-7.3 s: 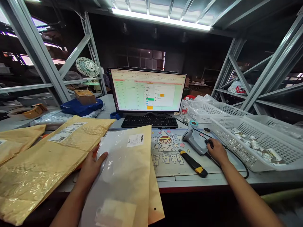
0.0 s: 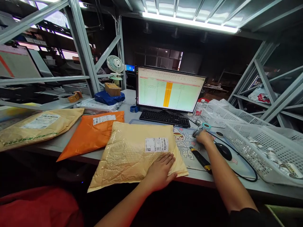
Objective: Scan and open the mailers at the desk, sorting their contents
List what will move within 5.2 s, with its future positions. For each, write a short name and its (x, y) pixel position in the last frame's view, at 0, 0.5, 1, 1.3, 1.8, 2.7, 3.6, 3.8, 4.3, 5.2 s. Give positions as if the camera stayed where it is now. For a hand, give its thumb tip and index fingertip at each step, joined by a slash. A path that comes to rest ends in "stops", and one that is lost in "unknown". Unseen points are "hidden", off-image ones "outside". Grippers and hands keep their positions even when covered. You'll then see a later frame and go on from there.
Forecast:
grey barcode scanner: (199, 132) (203, 138) stops
left hand: (177, 174)/(175, 158) (175, 174)/(175, 158) (175, 175)/(175, 159) (175, 172)/(175, 157) (226, 173)/(215, 169) outside/(252, 225) outside (186, 176)/(187, 168) (165, 166)/(167, 154) (165, 165)/(167, 154)
right hand: (197, 135)/(202, 130) (173, 126)/(177, 120) (171, 125)/(174, 119) (177, 125)/(178, 121) (183, 127)/(183, 123) (186, 126)/(186, 123) (188, 122)/(187, 122) (215, 133)/(215, 132) (218, 148)/(219, 144) (218, 150)/(218, 144)

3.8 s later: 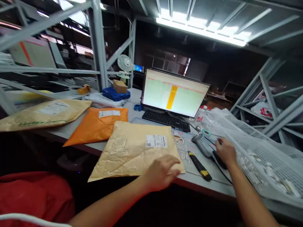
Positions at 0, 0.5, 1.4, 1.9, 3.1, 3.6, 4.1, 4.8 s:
large yellow padded mailer with black lettering: (136, 149) (136, 149) (136, 149) (136, 149) (136, 149) (149, 129) (146, 130) (142, 128)
black and yellow utility knife: (200, 166) (200, 166) (200, 166) (200, 166) (200, 166) (215, 139) (181, 115) (189, 153)
left hand: (182, 177)/(183, 170) (162, 166)/(165, 155) (163, 165)/(165, 155) (163, 165)/(165, 155) (115, 172)/(128, 160) (126, 113)/(124, 113) (143, 105)/(140, 106) (139, 106)/(136, 98)
right hand: (215, 141)/(214, 140) (216, 157)/(218, 153) (216, 158)/(217, 152) (216, 158)/(217, 152) (213, 160)/(214, 156) (215, 141)/(213, 137) (179, 113)/(175, 107) (189, 155)/(191, 153)

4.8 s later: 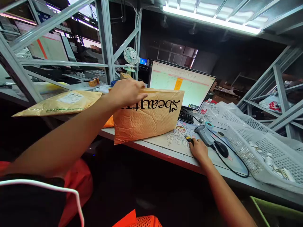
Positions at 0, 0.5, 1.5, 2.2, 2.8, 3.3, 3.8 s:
large yellow padded mailer with black lettering: (148, 115) (148, 122) (139, 121) (139, 116) (138, 127) (143, 124) (145, 113)
black and yellow utility knife: (190, 140) (192, 142) (197, 146) stops
left hand: (146, 94)/(143, 87) (162, 94)/(158, 92) (143, 174)/(139, 175) (154, 125)/(154, 119) (152, 114)/(149, 113) (150, 100)/(151, 98) (145, 82)/(143, 80)
right hand: (190, 143)/(192, 141) (160, 106)/(160, 96) (154, 108)/(159, 106) (155, 110)/(156, 111) (155, 118)/(153, 116) (147, 122)/(150, 122) (154, 134)/(158, 141)

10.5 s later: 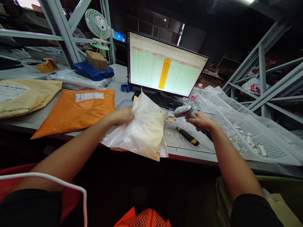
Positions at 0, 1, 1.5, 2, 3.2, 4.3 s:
grey barcode scanner: (187, 113) (171, 119) (164, 137) (163, 139) (187, 121) (190, 125)
bulky translucent and yellow pouch: (142, 127) (97, 123) stops
thin white and yellow pouch: (162, 149) (155, 124) (154, 122) (154, 122) hidden (101, 112)
left hand: (135, 117)/(136, 113) (170, 148)/(165, 131) (178, 158)/(172, 145) (178, 157)/(173, 145) unknown
right hand: (185, 120)/(188, 119) (174, 130)/(175, 127) (174, 144)/(176, 143) (173, 145)/(175, 144) (187, 125)/(191, 121) (165, 108)/(169, 105)

